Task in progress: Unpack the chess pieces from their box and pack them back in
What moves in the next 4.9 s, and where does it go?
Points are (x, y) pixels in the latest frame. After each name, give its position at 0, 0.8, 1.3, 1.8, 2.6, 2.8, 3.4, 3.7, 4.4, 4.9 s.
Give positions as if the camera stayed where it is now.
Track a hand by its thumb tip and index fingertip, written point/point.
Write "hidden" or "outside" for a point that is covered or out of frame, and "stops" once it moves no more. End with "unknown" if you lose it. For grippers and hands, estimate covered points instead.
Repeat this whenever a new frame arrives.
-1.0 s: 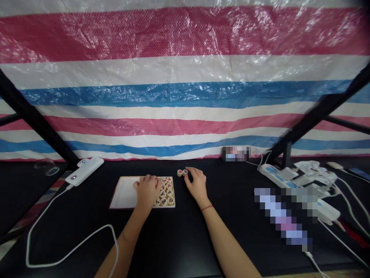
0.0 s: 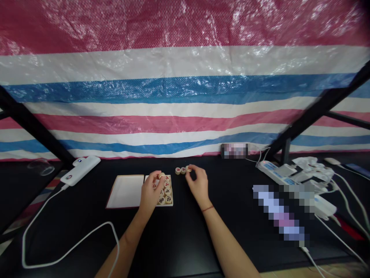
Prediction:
round wooden chess piece: (162, 175) (166, 178) (185, 169) stops
round wooden chess piece: hidden hidden hidden hidden hidden (169, 176) (196, 170) (193, 172) hidden hidden
round wooden chess piece: hidden hidden hidden hidden hidden hidden (156, 173) (162, 175) (186, 170) (193, 172)
left hand: (162, 178)/(161, 174) (166, 182)/(165, 176) (168, 184)/(169, 178) (165, 183)/(168, 177) (168, 179)/(166, 182) (168, 177)/(166, 177) (159, 175)/(157, 170) (164, 179)/(161, 172) (172, 186)/(170, 175) (165, 183)/(166, 173)
right hand: (188, 172)/(187, 169) (186, 173)/(186, 169) (186, 173)/(186, 168) (188, 173)/(187, 171) (173, 178)/(170, 177) (171, 181)/(169, 174) (196, 172)/(197, 168) (193, 172)/(194, 172) (186, 174)/(185, 168) (194, 174)/(193, 171)

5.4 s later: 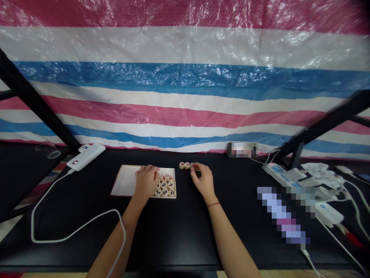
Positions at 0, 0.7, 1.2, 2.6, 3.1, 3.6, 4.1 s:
round wooden chess piece: hidden hidden hidden hidden (173, 175) (184, 172) hidden
round wooden chess piece: hidden hidden hidden (155, 169) (168, 172) (164, 168) (185, 170)
left hand: (155, 172)/(159, 171) (152, 173)/(154, 177) (152, 179)/(156, 176) (157, 171)/(157, 169) (171, 171)/(168, 172) (167, 172)/(165, 165) (162, 171)/(164, 170)
right hand: (192, 168)/(191, 165) (173, 175)/(171, 174) (173, 175)/(171, 173) (175, 178)/(173, 171) (173, 179)/(171, 171) (181, 173)/(182, 172) (186, 172)/(185, 167)

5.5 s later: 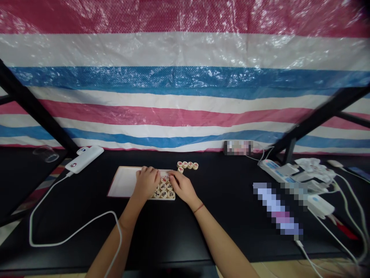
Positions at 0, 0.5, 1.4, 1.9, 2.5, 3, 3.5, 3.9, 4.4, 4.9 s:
round wooden chess piece: hidden hidden (161, 167) (172, 177) (187, 172) stops
round wooden chess piece: hidden hidden hidden hidden hidden hidden (166, 175) (163, 169) (173, 178) (192, 174)
left hand: (159, 173)/(158, 176) (158, 178)/(159, 180) (162, 171)/(162, 163) (170, 180)/(175, 174) (163, 174)/(165, 166) (163, 177)/(163, 180) (166, 174)/(166, 174) (164, 170)/(164, 165) (172, 180)/(175, 173) (169, 178)/(170, 173)
right hand: (172, 177)/(167, 175) (170, 177)/(167, 174) (189, 173)/(188, 172) (172, 179)/(173, 174) (188, 174)/(187, 172) (181, 175)/(179, 172) (172, 182)/(170, 174) (192, 171)/(193, 170) (178, 179)/(179, 173) (194, 174)/(194, 169)

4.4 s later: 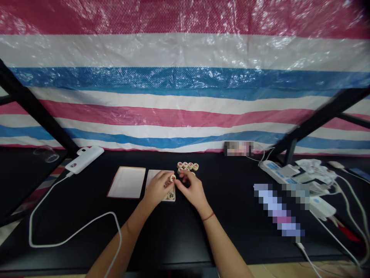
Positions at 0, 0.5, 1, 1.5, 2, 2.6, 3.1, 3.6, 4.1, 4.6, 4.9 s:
round wooden chess piece: (173, 178) (192, 174) stops
round wooden chess piece: hidden hidden hidden hidden (177, 175) (197, 176) hidden hidden hidden hidden hidden
round wooden chess piece: hidden hidden hidden hidden (170, 172) (172, 175) (199, 170) (197, 172) stops
left hand: (172, 180)/(175, 173) (169, 178)/(170, 173) (168, 179)/(171, 178) (172, 181)/(174, 181) (170, 172)/(171, 169) (172, 178)/(174, 171) (174, 181)/(176, 170) (164, 175)/(170, 170) (153, 182)/(151, 187) stops
right hand: (178, 179)/(179, 173) (194, 174)/(194, 169) (192, 173)/(192, 172) (177, 179)/(172, 177) (179, 178)/(177, 173) (188, 174)/(188, 170) (198, 172)/(198, 166) (199, 174)/(198, 171) (170, 178)/(172, 187) stops

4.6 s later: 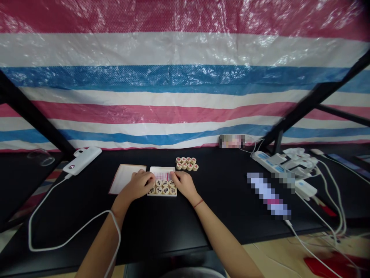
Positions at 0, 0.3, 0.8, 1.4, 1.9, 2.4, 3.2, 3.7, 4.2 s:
round wooden chess piece: hidden hidden hidden (158, 167) (173, 178) (182, 173) stops
left hand: (154, 179)/(154, 184) (154, 180)/(153, 184) (154, 182)/(155, 182) (161, 168)/(158, 165) (170, 180)/(175, 175) (157, 173)/(159, 174) (157, 175)/(159, 177) (160, 181)/(160, 184) (162, 181)/(163, 185)
right hand: (172, 172)/(174, 182) (172, 171)/(174, 183) (173, 172)/(174, 183) (182, 173)/(182, 173) (172, 180)/(172, 175) (182, 176)/(180, 170) (181, 174)/(180, 170) (172, 177)/(170, 180) (171, 177)/(170, 180)

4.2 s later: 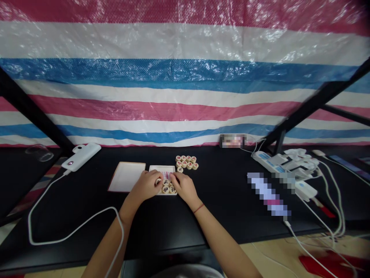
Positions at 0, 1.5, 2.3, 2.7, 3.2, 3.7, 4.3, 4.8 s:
round wooden chess piece: hidden hidden hidden hidden (173, 176) (195, 172) (192, 173) hidden
round wooden chess piece: hidden hidden hidden hidden (170, 174) (164, 169) (175, 181) (192, 172)
left hand: (162, 179)/(162, 182) (172, 180)/(174, 170) (162, 174)/(165, 173) (165, 180)/(165, 183) (171, 174)/(172, 172) (166, 171)/(165, 166) (174, 183)/(177, 179) (170, 178)/(171, 174)
right hand: (171, 175)/(170, 178) (188, 172)/(188, 167) (188, 171)/(186, 168) (172, 177)/(170, 176) (172, 180)/(171, 175) (195, 174)/(196, 173) (176, 183)/(175, 179) (192, 175)/(192, 171)

